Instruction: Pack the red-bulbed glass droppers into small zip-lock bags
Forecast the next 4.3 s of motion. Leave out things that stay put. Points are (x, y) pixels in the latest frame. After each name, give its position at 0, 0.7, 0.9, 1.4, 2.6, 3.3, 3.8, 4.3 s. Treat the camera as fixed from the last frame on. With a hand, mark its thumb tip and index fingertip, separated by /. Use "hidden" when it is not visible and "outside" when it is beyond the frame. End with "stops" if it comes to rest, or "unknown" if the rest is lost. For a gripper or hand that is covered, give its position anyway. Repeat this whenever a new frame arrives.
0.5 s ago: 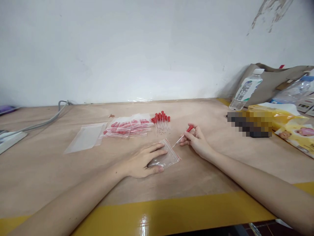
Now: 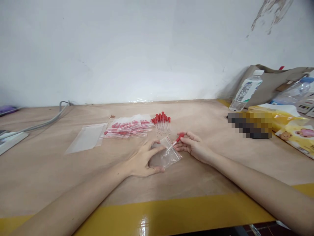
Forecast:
small clear zip-lock bag: (166, 155) (165, 153) (164, 152) (166, 149) (170, 147) stops
red-bulbed glass dropper: (174, 144) (169, 156) (166, 157) (167, 152) (174, 152) (172, 154) stops
red-bulbed glass dropper: hidden hidden hidden hidden (170, 124) (171, 123) (177, 123) (192, 131)
left hand: (163, 171)/(167, 147) (165, 166)/(168, 149) (164, 165)/(167, 149) (159, 159)/(167, 149) (155, 157)/(163, 150) (157, 159)/(163, 152) stops
right hand: (180, 138)/(180, 135) (180, 154)/(180, 154) (179, 157)/(175, 151) (180, 149)/(176, 147) (182, 139)/(183, 136) (169, 121)/(172, 117) (174, 120)/(175, 122) (194, 127)/(198, 123)

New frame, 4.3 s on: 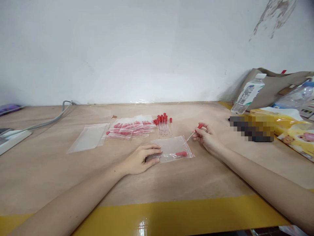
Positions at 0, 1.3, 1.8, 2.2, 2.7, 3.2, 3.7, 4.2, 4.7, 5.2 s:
red-bulbed glass dropper: (193, 133) (179, 149) (173, 151) stops
red-bulbed glass dropper: (171, 125) (171, 125) (171, 125) (171, 125) (192, 128) (192, 138) (183, 144) (173, 148) stops
left hand: (158, 160)/(165, 152) (158, 160)/(164, 148) (159, 160)/(165, 150) (159, 160)/(165, 151) (159, 160)/(165, 152) (159, 160)/(165, 150) (159, 160)/(164, 146) (158, 160)/(165, 146) (159, 160)/(164, 148) (159, 160)/(164, 151)
right hand: (195, 129)/(199, 125) (190, 149)/(187, 147) (187, 147)/(184, 148) (169, 123)/(175, 119) (190, 125)/(191, 114) (191, 135)/(197, 127) (191, 145)/(188, 142) (183, 146)/(179, 142) (183, 146)/(181, 150) (170, 124)/(173, 123)

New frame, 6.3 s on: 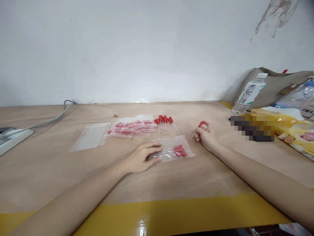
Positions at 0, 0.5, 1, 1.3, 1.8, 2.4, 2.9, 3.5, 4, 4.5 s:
red-bulbed glass dropper: (196, 131) (182, 139) (173, 145) (173, 144) (172, 148) stops
red-bulbed glass dropper: hidden (176, 123) (176, 123) (176, 123) (176, 123) (179, 122) (195, 132) (196, 135) (183, 141) (174, 144)
right hand: (194, 129)/(201, 122) (189, 133)/(192, 132) (185, 143)/(182, 143) (183, 142)/(183, 142) (184, 131)/(187, 131) (174, 121)/(178, 117) (193, 132)/(202, 124) (193, 133)/(203, 128) (189, 141)/(190, 139) (183, 140)/(180, 139)

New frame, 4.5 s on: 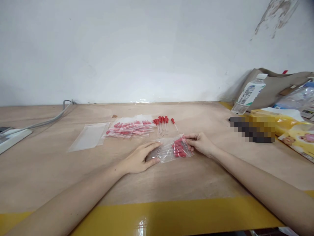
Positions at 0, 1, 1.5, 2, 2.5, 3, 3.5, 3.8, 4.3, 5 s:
small clear zip-lock bag: (172, 149) (178, 147) (146, 117) (141, 123) (141, 123) hidden hidden hidden hidden hidden
small clear zip-lock bag: hidden (90, 136) (92, 133) (88, 132) (162, 152) (162, 152) (163, 152) (163, 151) (165, 149) (166, 147)
red-bulbed glass dropper: (175, 125) (175, 125) (175, 125) (173, 125) (179, 127) (187, 134) (184, 137) (178, 142) (171, 149) (169, 149)
left hand: (159, 160)/(163, 144) (156, 153)/(161, 142) (99, 131)/(92, 131) (96, 129)/(95, 132) (160, 162)/(165, 150) (161, 162)/(164, 148) (160, 162)/(166, 150) (161, 161)/(165, 143) (160, 157)/(164, 143) (157, 159)/(164, 149)
right hand: (182, 141)/(179, 140) (186, 138)/(184, 139) (153, 114)/(152, 113) (164, 127)/(166, 128) (176, 127)/(180, 121) (184, 133)/(193, 126) (181, 135)/(189, 127) (182, 138)/(184, 137) (177, 151)/(177, 149) (178, 148)/(178, 144)

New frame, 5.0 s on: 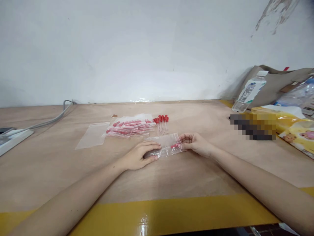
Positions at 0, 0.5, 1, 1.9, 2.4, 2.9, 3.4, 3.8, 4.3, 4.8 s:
red-bulbed glass dropper: hidden hidden hidden (173, 121) (192, 126) (178, 141) (171, 146) (167, 148) stops
red-bulbed glass dropper: hidden hidden hidden hidden hidden hidden hidden (171, 124) (172, 123) (193, 130)
left hand: (157, 158)/(164, 147) (158, 157)/(164, 146) (157, 156)/(163, 148) (157, 157)/(164, 149) (157, 156)/(164, 149) (157, 156)/(164, 145) (157, 157)/(164, 145) (157, 156)/(158, 150) (156, 157)/(158, 147) (157, 157)/(161, 145)
right hand: (178, 147)/(178, 142) (177, 145)/(180, 144) (180, 143)/(183, 140) (167, 121)/(170, 121) (193, 122)/(198, 118) (188, 134)/(188, 134) (181, 146)/(180, 145) (182, 130)/(185, 130) (167, 124)/(170, 120) (191, 128)/(197, 118)

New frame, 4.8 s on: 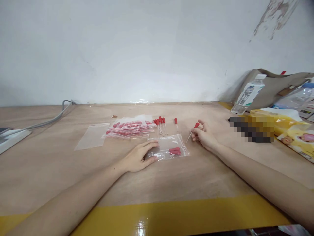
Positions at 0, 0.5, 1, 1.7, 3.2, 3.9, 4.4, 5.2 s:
red-bulbed glass dropper: (193, 132) (178, 144) (170, 146) (167, 147) stops
red-bulbed glass dropper: (177, 126) (177, 126) (177, 126) (203, 140) (174, 143) (165, 144) stops
right hand: (192, 129)/(197, 120) (185, 143)/(182, 140) (180, 144)/(180, 144) (204, 141)/(207, 141) (181, 143)/(179, 140) (176, 139)/(175, 140) (166, 127)/(170, 126) (163, 123)/(169, 127)

